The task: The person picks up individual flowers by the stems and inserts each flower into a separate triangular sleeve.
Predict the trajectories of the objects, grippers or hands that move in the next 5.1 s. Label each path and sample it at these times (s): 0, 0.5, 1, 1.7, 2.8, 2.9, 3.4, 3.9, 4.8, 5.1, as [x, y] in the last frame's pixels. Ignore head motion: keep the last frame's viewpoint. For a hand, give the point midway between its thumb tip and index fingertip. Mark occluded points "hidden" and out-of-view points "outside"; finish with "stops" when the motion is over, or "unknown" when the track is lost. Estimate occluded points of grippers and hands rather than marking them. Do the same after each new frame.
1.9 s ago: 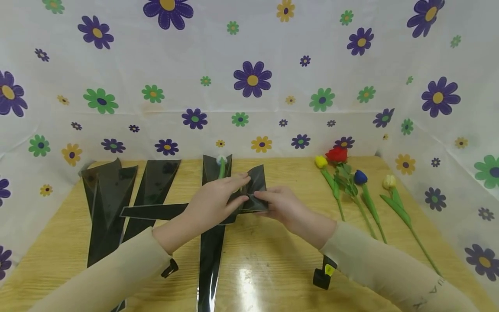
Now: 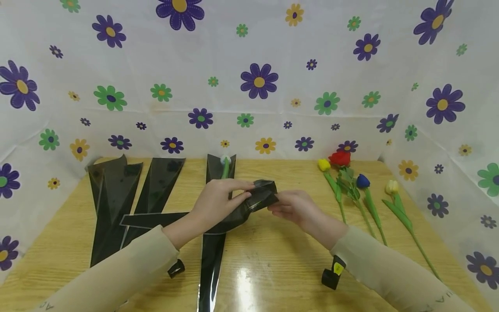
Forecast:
black triangular flower sleeve: [222, 224] [223, 226] [221, 226] [218, 229] [214, 232] stops
yellow tulip: [338, 193] [338, 193] [338, 193] [338, 193] [338, 193] [338, 193] [338, 197] [334, 197] [330, 167] [324, 168]
left hand: [245, 189] [247, 190] [243, 191] [241, 194] stops
right hand: [262, 195] [264, 202] [266, 198] [308, 185] [329, 193] [329, 195] [325, 205] [322, 201] [315, 167] [310, 166]

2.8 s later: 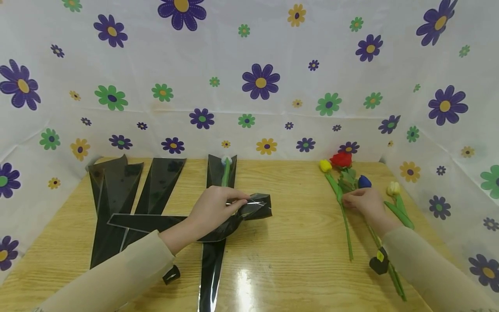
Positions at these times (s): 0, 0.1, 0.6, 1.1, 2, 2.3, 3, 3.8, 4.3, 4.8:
black triangular flower sleeve: [215, 233] [215, 233] [214, 235] [215, 234] [215, 235] [215, 236] [215, 234] [216, 234] [216, 235] [184, 222]
yellow tulip: [340, 197] [340, 197] [340, 199] [336, 198] [332, 169] [327, 169] [322, 171] [304, 175] [289, 183] [277, 195]
right hand: [330, 194] [330, 196] [326, 206] [323, 202] [316, 168] [311, 167] [308, 169] [287, 177] [268, 188] [260, 200]

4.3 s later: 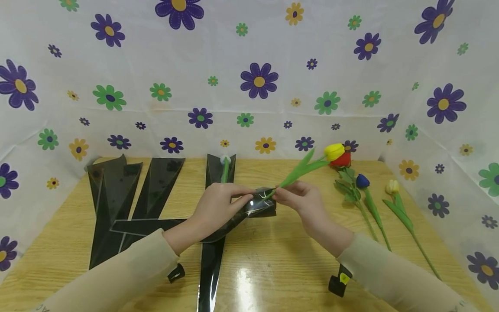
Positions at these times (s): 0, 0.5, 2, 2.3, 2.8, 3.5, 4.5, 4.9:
black triangular flower sleeve: [214, 235] [183, 222] [179, 221] [179, 223] [180, 222] [182, 219] [184, 214] [182, 212]
yellow tulip: [287, 182] [276, 194] [266, 196] [265, 197] [259, 200] [255, 200] [253, 201] [247, 197]
right hand: [267, 187] [259, 199] [294, 181] [292, 181] [285, 187] [279, 191] [259, 198] [276, 190]

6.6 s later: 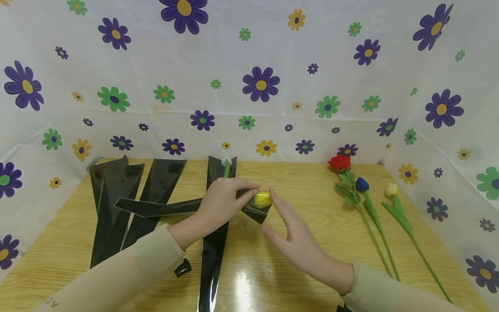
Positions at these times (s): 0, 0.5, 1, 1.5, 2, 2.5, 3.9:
black triangular flower sleeve: [190, 206] [191, 205] [193, 206] [194, 208] [211, 216] [210, 218] [224, 232]
yellow tulip: [254, 200] [257, 197] [259, 199] [255, 204] [245, 207] [240, 212] [254, 192]
left hand: [251, 187] [251, 186] [254, 185] [256, 191] [245, 186] [236, 204] [246, 182]

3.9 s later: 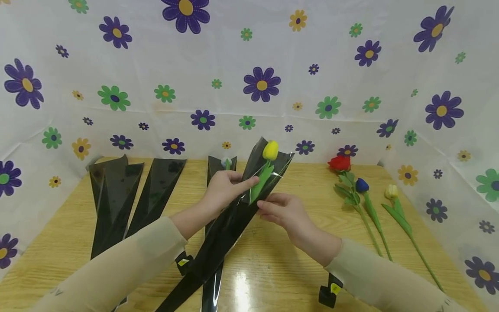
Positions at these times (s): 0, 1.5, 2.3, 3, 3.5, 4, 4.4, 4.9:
black triangular flower sleeve: [225, 232] [247, 224] [248, 225] [244, 225] [241, 224] [243, 231] stops
left hand: [246, 182] [239, 189] [234, 193] [231, 191] [228, 193] [225, 191] [214, 183] [195, 173]
right hand: [251, 199] [263, 183] [257, 193] [254, 190] [253, 191] [256, 192] [253, 183] [241, 177]

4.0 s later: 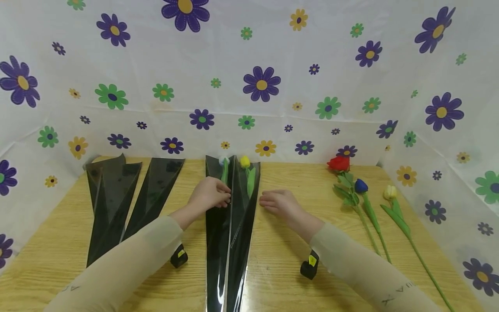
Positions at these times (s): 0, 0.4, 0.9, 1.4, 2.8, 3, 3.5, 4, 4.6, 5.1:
black triangular flower sleeve: [142, 216] [142, 216] [142, 216] [142, 216] [149, 228] [151, 230] [159, 243] [162, 275] [219, 204] [198, 194]
left hand: [224, 191] [213, 183] [194, 173] [178, 172] [163, 202] [168, 200] [176, 194] [193, 202] [204, 206] [199, 199]
right hand: [255, 192] [252, 183] [240, 177] [231, 178] [200, 199] [200, 199] [197, 197] [199, 185] [236, 173] [248, 179]

